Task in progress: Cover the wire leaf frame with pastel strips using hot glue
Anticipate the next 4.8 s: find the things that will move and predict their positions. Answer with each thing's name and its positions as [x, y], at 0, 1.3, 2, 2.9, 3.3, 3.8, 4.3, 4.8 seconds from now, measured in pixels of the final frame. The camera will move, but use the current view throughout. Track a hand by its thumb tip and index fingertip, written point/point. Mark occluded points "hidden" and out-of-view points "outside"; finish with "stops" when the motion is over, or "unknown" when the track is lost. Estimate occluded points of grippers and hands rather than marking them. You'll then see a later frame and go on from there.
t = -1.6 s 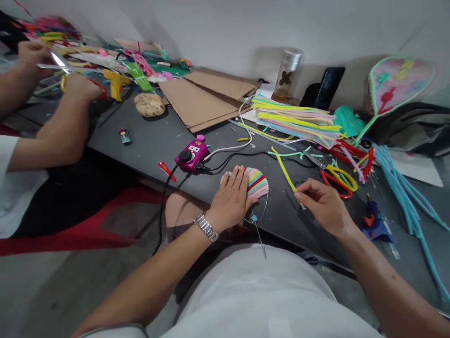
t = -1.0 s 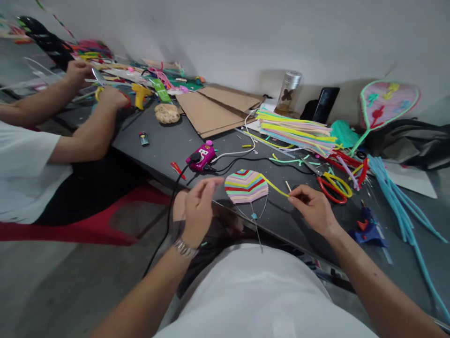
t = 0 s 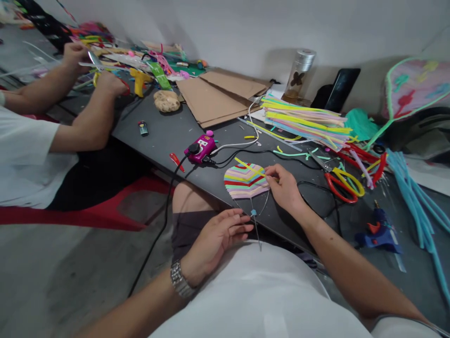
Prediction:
striped wire leaf frame: [247, 182] [241, 169] [172, 172] [230, 184] [228, 189] stops
short yellow pipe cleaner: [250, 168] [275, 150] [271, 153] [228, 200] [222, 208] stops
left hand: [241, 217]/[242, 213] [229, 189]/[228, 197] [195, 186]/[201, 205] [228, 199]/[225, 195] [221, 205]/[223, 201] [227, 207]/[227, 209] [229, 204]/[227, 213] [229, 205]/[226, 213]
right hand: [268, 178]/[267, 178] [280, 164]/[282, 166] [277, 164]/[279, 167] [245, 204]/[242, 209] [240, 213]/[238, 218] [241, 212]/[241, 216] [243, 205]/[243, 210] [251, 207]/[254, 209]

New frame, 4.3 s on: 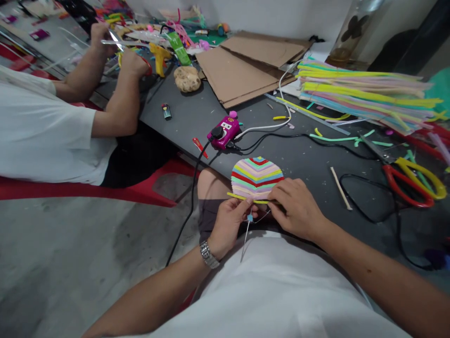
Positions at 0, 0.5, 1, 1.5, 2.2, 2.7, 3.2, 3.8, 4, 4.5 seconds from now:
striped wire leaf frame: [257, 180] [257, 180] [257, 180] [257, 180] [258, 179] [258, 178] [258, 177] [258, 177] [259, 178] [265, 176]
right hand: [272, 199]/[272, 204] [281, 201]/[284, 204] [284, 198]/[285, 200] [284, 197]/[286, 201] [293, 184]/[290, 189] [270, 199]/[270, 203] [262, 200]/[264, 205] [263, 200]/[263, 203] [275, 187]/[274, 191] [266, 198]/[266, 201]

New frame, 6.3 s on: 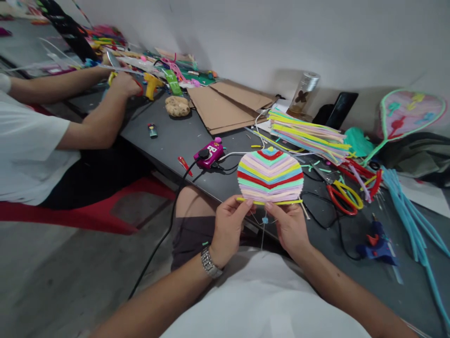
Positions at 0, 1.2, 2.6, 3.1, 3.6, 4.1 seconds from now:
striped wire leaf frame: [270, 177] [282, 184] [278, 185] [274, 186] [269, 185] [262, 179]
short yellow pipe cleaner: [269, 203] [277, 208] [276, 208] [273, 206] [270, 205] [262, 202]
left hand: [255, 200]/[253, 206] [255, 192]/[252, 193] [268, 205]/[264, 211] [269, 205]/[261, 213] [268, 204]/[264, 209] [262, 199]/[258, 209]
right hand: [265, 202]/[266, 195] [267, 204]/[265, 196] [269, 206]/[266, 205] [271, 203]/[269, 208] [269, 204]/[269, 210] [283, 198]/[292, 188]

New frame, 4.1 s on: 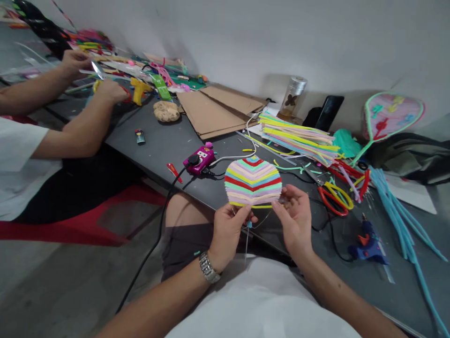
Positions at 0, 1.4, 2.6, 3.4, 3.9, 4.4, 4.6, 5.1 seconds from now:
right hand: [274, 203]/[283, 192] [251, 212]/[254, 219] [272, 208]/[268, 210] [276, 205]/[275, 211] [277, 208]/[276, 213] [275, 202]/[275, 206] [272, 203]/[273, 202] [265, 203]/[268, 201]

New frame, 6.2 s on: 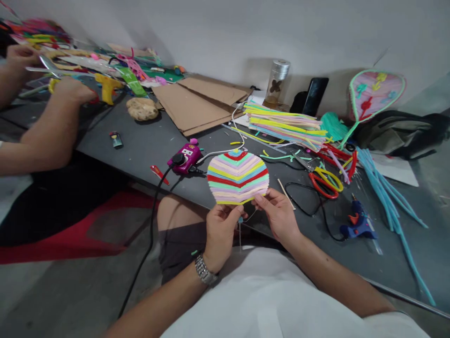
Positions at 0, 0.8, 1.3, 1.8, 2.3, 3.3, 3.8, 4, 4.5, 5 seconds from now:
striped wire leaf frame: [238, 178] [233, 175] [233, 176] [236, 181] [238, 180] [241, 179] [241, 180] [238, 179] [240, 178] [234, 190]
short yellow pipe cleaner: [239, 204] [237, 199] [236, 200] [240, 203] [243, 203] [246, 204] [249, 204] [249, 201] [252, 202] [240, 207]
left hand: [244, 205]/[241, 208] [238, 198]/[238, 204] [238, 200]/[238, 207] [241, 201]/[242, 200] [245, 202]/[244, 202] [243, 203]/[243, 202] [243, 202]/[242, 206] [242, 202]/[240, 206] [243, 203]/[240, 209] [230, 207]/[219, 219]
right hand: [254, 195]/[255, 197] [237, 220]/[243, 218] [240, 221]/[244, 220] [243, 211]/[247, 210] [243, 210]/[248, 209] [246, 211]/[252, 208] [250, 209]/[255, 207] [266, 193]/[267, 187] [270, 189]/[273, 177] [259, 194]/[259, 186]

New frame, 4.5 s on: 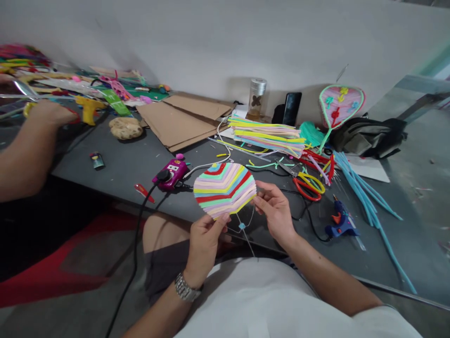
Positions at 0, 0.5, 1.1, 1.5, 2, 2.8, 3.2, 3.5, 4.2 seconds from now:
striped wire leaf frame: [225, 190] [221, 202] [224, 196] stops
short yellow pipe cleaner: [236, 212] [226, 218] [229, 208] stops
left hand: [229, 214]/[227, 221] [218, 219]/[207, 233] [232, 213]/[235, 191] [231, 210]/[236, 191] [230, 210]/[237, 193] [232, 210]/[243, 200] [232, 210]/[242, 198] [231, 210]/[241, 196] [218, 201]/[226, 192]
right hand: [254, 197]/[256, 185] [246, 203]/[246, 195] [250, 200]/[245, 199] [250, 198]/[246, 199] [251, 199]/[247, 200] [249, 202]/[245, 202] [249, 201]/[244, 202] [250, 198]/[245, 198] [247, 208]/[250, 211]

